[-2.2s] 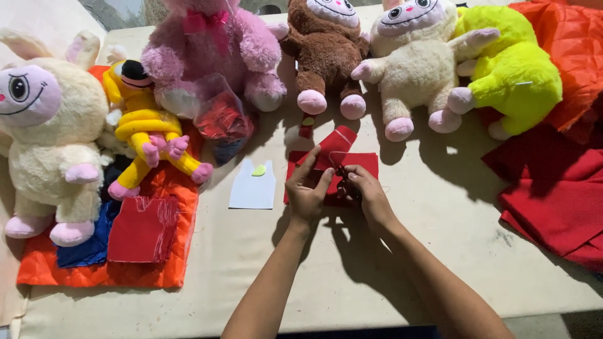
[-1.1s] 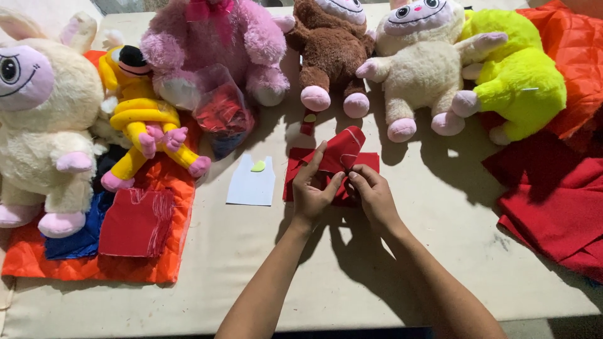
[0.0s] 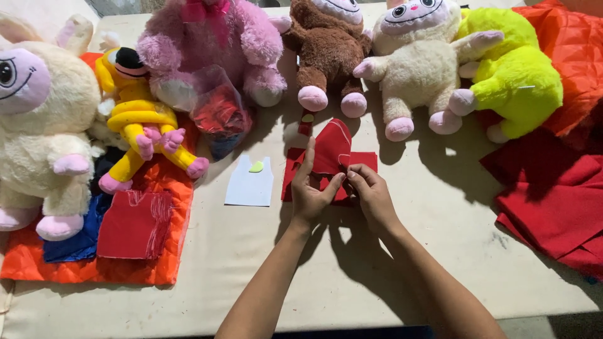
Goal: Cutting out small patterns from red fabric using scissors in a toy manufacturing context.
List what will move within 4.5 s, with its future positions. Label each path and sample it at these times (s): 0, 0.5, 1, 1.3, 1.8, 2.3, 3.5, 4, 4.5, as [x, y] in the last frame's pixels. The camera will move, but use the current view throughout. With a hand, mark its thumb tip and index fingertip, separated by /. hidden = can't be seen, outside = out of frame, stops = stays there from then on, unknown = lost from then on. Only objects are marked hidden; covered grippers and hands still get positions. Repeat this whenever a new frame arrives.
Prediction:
red fabric piece with chalk outline: [332, 148] [331, 148] [332, 149] [332, 149] [341, 163] [348, 161] [339, 154] stops
small black thread snips: [349, 182] [350, 182] [353, 180] [356, 181] [375, 163] [383, 166] [346, 181] stops
left hand: [344, 176]/[311, 138] [347, 177]/[313, 139] [349, 179]/[317, 145] [351, 178]/[316, 144] [331, 187]/[328, 138] [353, 182]/[346, 153] [340, 170]/[326, 139] [339, 171]/[325, 141] [344, 175]/[331, 143]
right hand: [349, 173]/[345, 176] [350, 170]/[343, 173] [352, 170]/[346, 173] [354, 171]/[346, 174] [355, 165]/[360, 173] [348, 158]/[360, 172] [347, 169]/[339, 182] [345, 168]/[345, 188] [343, 167]/[342, 187]

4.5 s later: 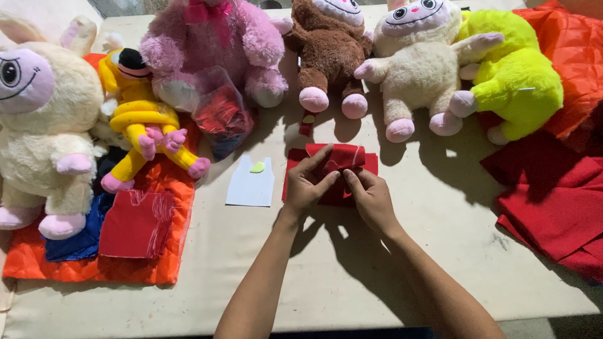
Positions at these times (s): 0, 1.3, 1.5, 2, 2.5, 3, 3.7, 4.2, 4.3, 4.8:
red fabric piece with chalk outline: [341, 159] [344, 163] [345, 164] [348, 169] [339, 164] [354, 159] [359, 150] [338, 163] [328, 158] [307, 154]
small black thread snips: [347, 183] hidden hidden hidden hidden [391, 161] [390, 160] [376, 165] [377, 161] [344, 175]
left hand: [344, 176]/[331, 144] [341, 183]/[332, 148] [340, 189]/[337, 153] [338, 198]/[341, 162] [331, 188]/[324, 145] [317, 164]/[314, 148] [315, 145]/[320, 166] [330, 161]/[334, 154] [319, 156]/[322, 146] [326, 161]/[309, 145]
right hand: [343, 168]/[342, 188] [345, 172]/[346, 194] [346, 176]/[345, 195] [336, 176]/[340, 194] [361, 167]/[356, 172] [364, 160]/[371, 169] [367, 160]/[376, 173] [350, 165]/[352, 163] [360, 159]/[357, 156] [348, 168]/[336, 184]

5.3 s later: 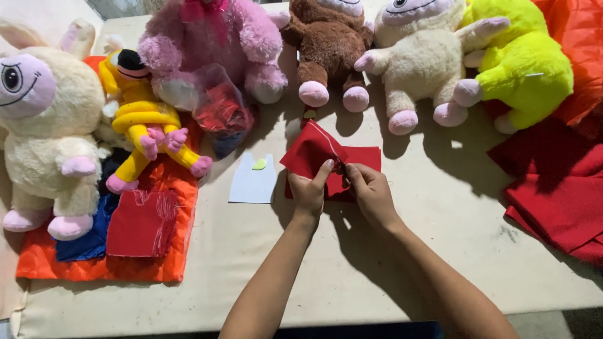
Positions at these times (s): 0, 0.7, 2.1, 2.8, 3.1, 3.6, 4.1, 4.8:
red fabric piece with chalk outline: [312, 153] [310, 152] [321, 150] [321, 150] [323, 151] [325, 151] [330, 153] [331, 153]
small black thread snips: [344, 172] [347, 173] [353, 170] [356, 168] [356, 166] [360, 162] stops
left hand: [334, 164]/[315, 149] [339, 163]/[315, 147] [350, 171]/[324, 146] [353, 173]/[332, 152] [354, 176]/[327, 149] [358, 177]/[332, 155] [362, 178]/[337, 158] [365, 179]/[341, 161]
right hand: [349, 165]/[339, 180] [350, 166]/[339, 173] [357, 164]/[363, 154] [357, 160]/[363, 154] [357, 160]/[363, 155] [360, 158]/[364, 153] [365, 158]/[368, 155] [367, 157]/[370, 152]

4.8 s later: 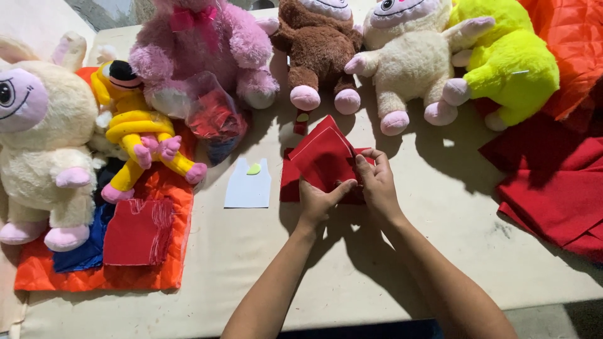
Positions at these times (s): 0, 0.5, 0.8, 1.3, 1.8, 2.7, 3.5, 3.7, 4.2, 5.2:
red fabric piece with chalk outline: [323, 154] [323, 155] [314, 161] [323, 161] [333, 169] [332, 169] [311, 154] [321, 155] [325, 158] [327, 154]
small black thread snips: [356, 160] [357, 162] [349, 174] [360, 160] [367, 159] [364, 159] [342, 173] [348, 168] [349, 164] [354, 162]
left hand: [358, 179]/[334, 162] [358, 179]/[339, 165] [312, 153]/[305, 148] [318, 159]/[279, 128] [329, 171]/[331, 152] [327, 166]/[332, 156] [329, 166]/[296, 132] [335, 171]/[302, 132] [340, 173]/[308, 134] [346, 179]/[312, 133]
right hand: [360, 157]/[363, 152] [357, 156]/[358, 152] [345, 166]/[342, 165] [346, 161]/[345, 162] [344, 166]/[346, 161] [344, 164]/[346, 162] [351, 161]/[340, 170] [353, 158]/[340, 164] stops

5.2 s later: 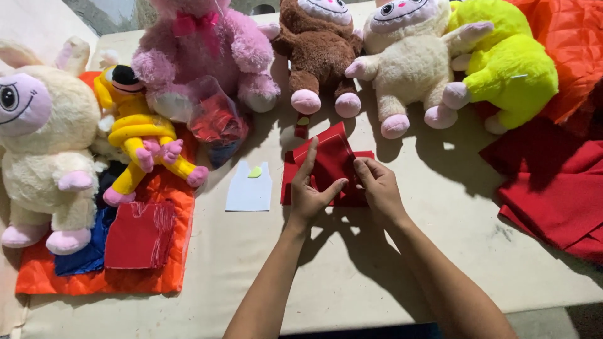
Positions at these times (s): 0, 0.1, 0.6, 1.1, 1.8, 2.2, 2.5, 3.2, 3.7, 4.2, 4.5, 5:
red fabric piece with chalk outline: [329, 157] [329, 158] [330, 159] [335, 161] [340, 164] [342, 165] [341, 165] [343, 168] [335, 166] [347, 153] [357, 157] [335, 159]
small black thread snips: [356, 165] [357, 166] [358, 165] [361, 164] hidden hidden hidden hidden [395, 148] [398, 162] [389, 159] [369, 168]
left hand: [348, 182]/[314, 136] [349, 181]/[314, 136] [350, 183]/[317, 137] [351, 184]/[321, 137] [356, 191]/[329, 140] [357, 194]/[333, 143] [356, 194]/[332, 142] [358, 200]/[339, 145] [341, 194]/[325, 141] [300, 168]/[319, 138] [349, 186]/[335, 142] [330, 171]/[324, 146]
right hand: [356, 160]/[346, 164] [358, 160]/[347, 165] [364, 159]/[353, 162] [365, 157]/[352, 162] [368, 157]/[355, 160] [371, 157]/[359, 160] [369, 153]/[357, 158] [370, 153]/[358, 159] [389, 142]/[375, 151] [376, 152]/[383, 172] [367, 156]/[373, 165] [344, 172]/[352, 178]

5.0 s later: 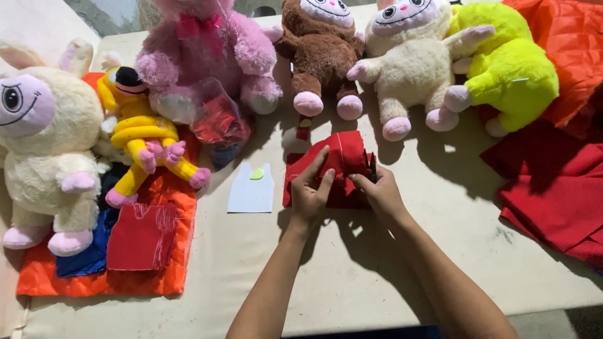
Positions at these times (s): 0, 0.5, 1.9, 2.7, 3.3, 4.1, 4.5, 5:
red fabric piece with chalk outline: [337, 160] [318, 144] [335, 149] [340, 150] [339, 149] [341, 152] [335, 149] [336, 152]
small black thread snips: [371, 169] [349, 179] [347, 187] [350, 180] stops
left hand: [333, 171]/[326, 147] [320, 165]/[305, 137] [329, 168]/[314, 142] [332, 168]/[315, 141] stops
right hand: [346, 173]/[354, 178] [353, 165]/[338, 175] [348, 169]/[342, 185] [353, 168]/[353, 189] [350, 163]/[344, 182] [356, 166]/[353, 193] [349, 165]/[344, 188] [352, 165]/[349, 187]

